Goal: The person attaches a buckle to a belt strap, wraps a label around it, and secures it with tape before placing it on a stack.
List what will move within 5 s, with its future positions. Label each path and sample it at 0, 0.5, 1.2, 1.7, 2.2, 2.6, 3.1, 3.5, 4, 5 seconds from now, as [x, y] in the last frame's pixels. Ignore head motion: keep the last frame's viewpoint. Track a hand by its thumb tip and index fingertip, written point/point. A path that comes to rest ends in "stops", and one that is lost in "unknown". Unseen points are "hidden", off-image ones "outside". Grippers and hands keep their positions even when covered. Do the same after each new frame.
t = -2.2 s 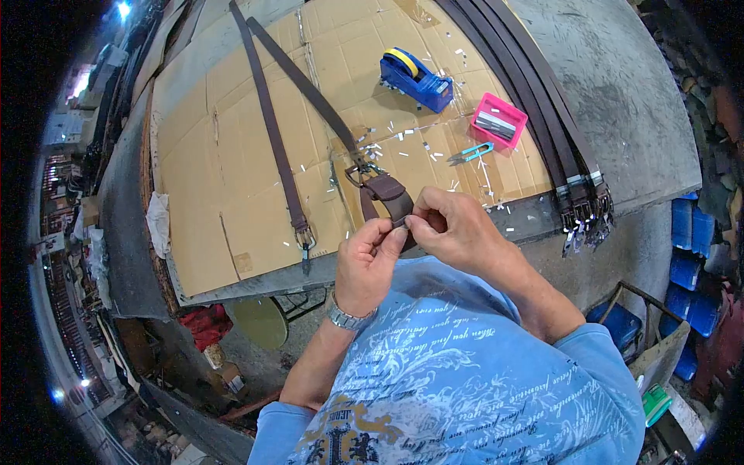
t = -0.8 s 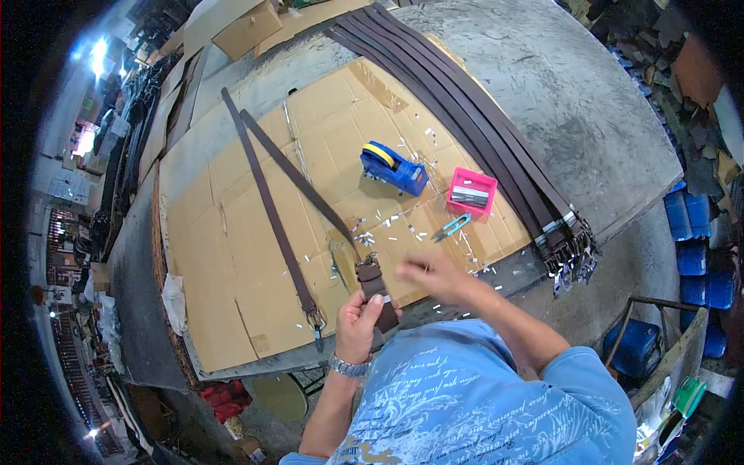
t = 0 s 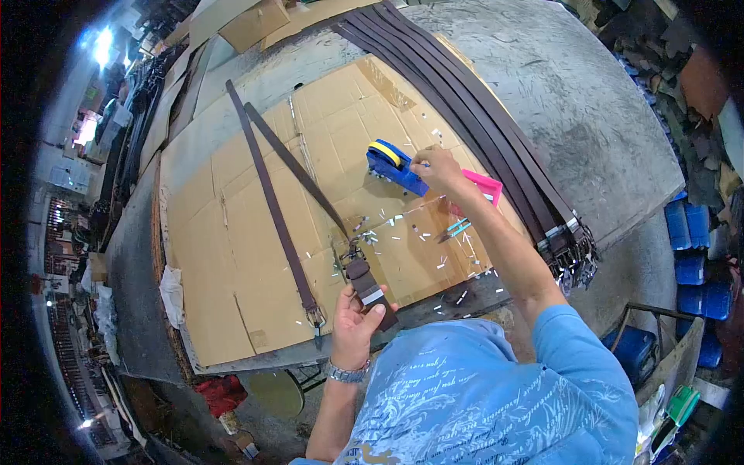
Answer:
brown leather belt with white label: [336, 219] [340, 216] [328, 220] [326, 226] [329, 228] [328, 231] [332, 231] [333, 233] [335, 234] [339, 236]
left hand: [382, 307]/[367, 283] [377, 297]/[362, 272] [399, 299]/[369, 267] [385, 303]/[357, 275] [384, 303]/[368, 273] [389, 307]/[374, 274] [392, 307]/[378, 273] [394, 307]/[378, 275] [396, 307]/[378, 275] [377, 298]/[380, 285]
right hand: [415, 168]/[414, 166] [425, 172]/[431, 158] [411, 285]/[400, 258] [407, 289]/[402, 272] [409, 287]/[414, 288] [389, 291]/[393, 292] [391, 293]/[397, 292] [393, 296]/[399, 292] [396, 295]/[403, 293] [406, 289]/[414, 286]

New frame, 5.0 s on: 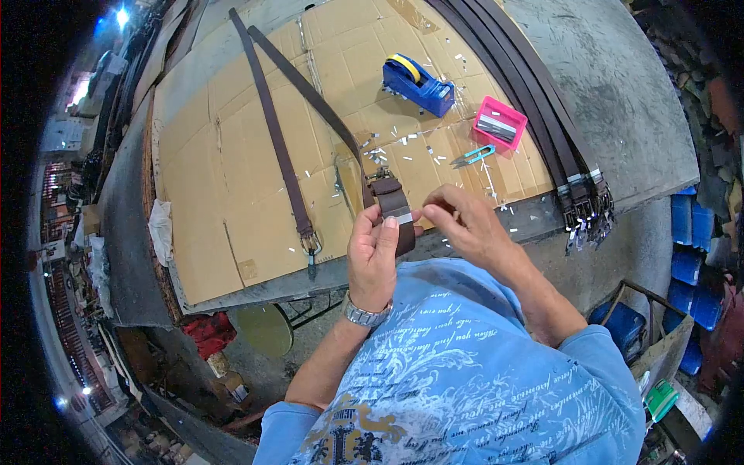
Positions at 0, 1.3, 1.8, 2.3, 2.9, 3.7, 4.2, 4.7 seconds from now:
brown leather belt with white label: [350, 142] [356, 143] [357, 142] [356, 141] [355, 142] [355, 142] [350, 138] [291, 139]
left hand: [391, 218]/[394, 205] [404, 228]/[401, 210] [404, 225]/[403, 207] [403, 223]/[403, 217] [408, 225]/[408, 210] [412, 225]/[410, 205] [399, 220]/[402, 203] [307, 199]/[320, 182]
right hand: [425, 212]/[433, 210] [419, 220]/[424, 211] [428, 223]/[424, 213] [420, 229]/[423, 223] [429, 222]/[428, 211] [422, 211]/[420, 192] [430, 221]/[418, 211] [350, 254]/[369, 250]

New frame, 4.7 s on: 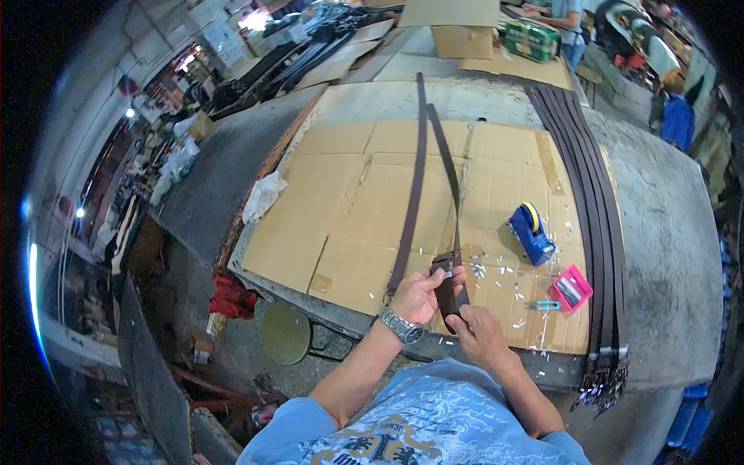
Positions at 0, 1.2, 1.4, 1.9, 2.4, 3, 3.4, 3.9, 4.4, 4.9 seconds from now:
brown leather belt with white label: [457, 227] [456, 244] [459, 245] [433, 263] [409, 271] [350, 280] [330, 275] [379, 297] [496, 313] [626, 234]
left hand: [441, 269]/[453, 265] [436, 256]/[445, 255] [445, 266]/[454, 255] [454, 309]/[475, 294] [408, 306]/[408, 300] [334, 303]/[358, 315] [341, 318]/[359, 328] [368, 254]/[390, 254] [451, 163]/[460, 166] [580, 32]/[578, 33]
right hand: [450, 320]/[459, 325] [446, 321]/[459, 328] [452, 320]/[461, 328] [530, 307]/[498, 310] [461, 336]/[461, 325] [369, 287]/[357, 309] [331, 287]/[338, 302] [400, 352]/[407, 340] [517, 451]/[516, 456] [572, 439]/[569, 441]

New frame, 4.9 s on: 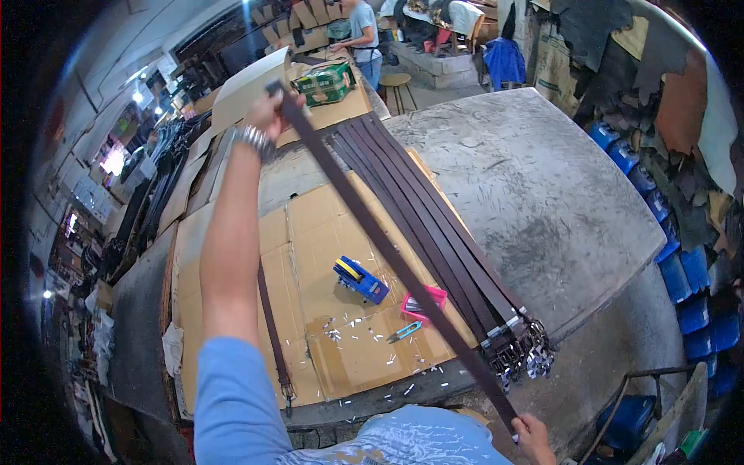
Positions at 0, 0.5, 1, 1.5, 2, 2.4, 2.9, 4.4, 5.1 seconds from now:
brown leather belt with white label: [389, 253] [444, 226] [406, 212] [401, 223] hidden hidden hidden hidden hidden
brown leather belt with buckle: [267, 312] [267, 312] [262, 280] [258, 282] [259, 299] [268, 306] [278, 326] [270, 305] [267, 304]
left hand: [282, 91]/[287, 89] [303, 256]/[289, 245] [286, 377]/[274, 378] [295, 376]/[278, 374] [297, 382]/[288, 380] stops
right hand: [513, 422]/[516, 422] [506, 326]/[506, 314] [489, 320]/[485, 309] [478, 338]/[481, 323] [390, 371]/[380, 357] [377, 390]/[364, 373] [389, 383]/[366, 372] stops

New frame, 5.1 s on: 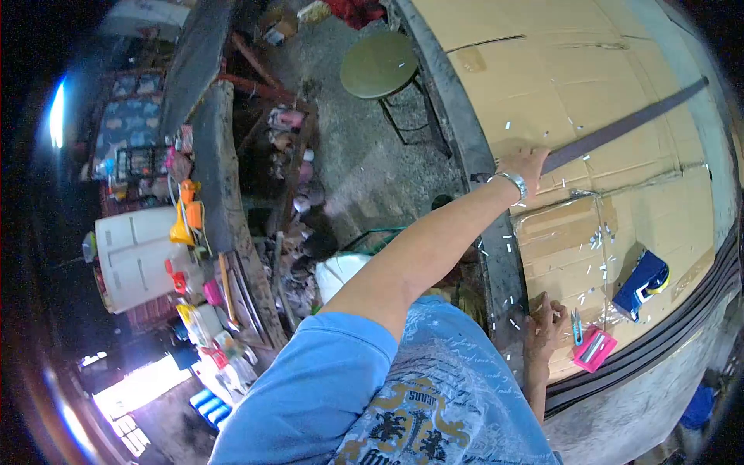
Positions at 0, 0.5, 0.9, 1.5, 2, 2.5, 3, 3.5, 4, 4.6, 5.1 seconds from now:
green stool with white padded seat: [345, 270] [345, 270] [345, 270] [356, 283] [382, 275] [444, 294] [469, 311] [477, 308] stops
left hand: [537, 187]/[537, 155] [528, 191]/[524, 151] [381, 287]/[359, 279] [327, 289]/[324, 289] [354, 274]/[340, 265] [418, 292]/[397, 274] [463, 294]/[456, 270] [452, 310]/[454, 290] [436, 308]/[429, 299] [425, 300]/[422, 295] [406, 270]/[402, 268]
right hand: [529, 319]/[546, 295] [529, 317]/[543, 294] [523, 321]/[536, 300] [388, 275]/[396, 277] [425, 281]/[417, 280] [488, 313]/[478, 304] [482, 323]/[476, 315] [449, 362]/[455, 350] [509, 375]/[527, 371] stops

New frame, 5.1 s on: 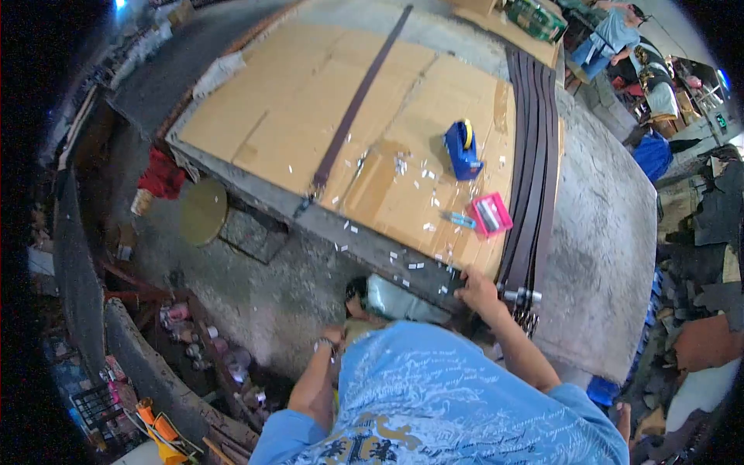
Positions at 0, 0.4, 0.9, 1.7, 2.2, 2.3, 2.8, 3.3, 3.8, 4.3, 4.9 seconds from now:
left hand: [337, 334]/[334, 336] [327, 324]/[330, 325] [331, 326]/[331, 324] [366, 338]/[361, 335] [357, 346]/[353, 347] [353, 331]/[349, 331] [371, 250]/[372, 243] [366, 250]/[369, 235] [367, 250]/[370, 236] [354, 228]/[354, 219] [345, 164]/[338, 165]
right hand: [457, 293]/[466, 276] [455, 292]/[464, 275] [457, 293]/[464, 276] [461, 295]/[467, 278] [461, 294]/[468, 278] [462, 294]/[468, 278] [457, 291]/[464, 275] [446, 295]/[458, 277] [484, 391]/[514, 344] [394, 263]/[389, 249] [376, 216]/[378, 211]

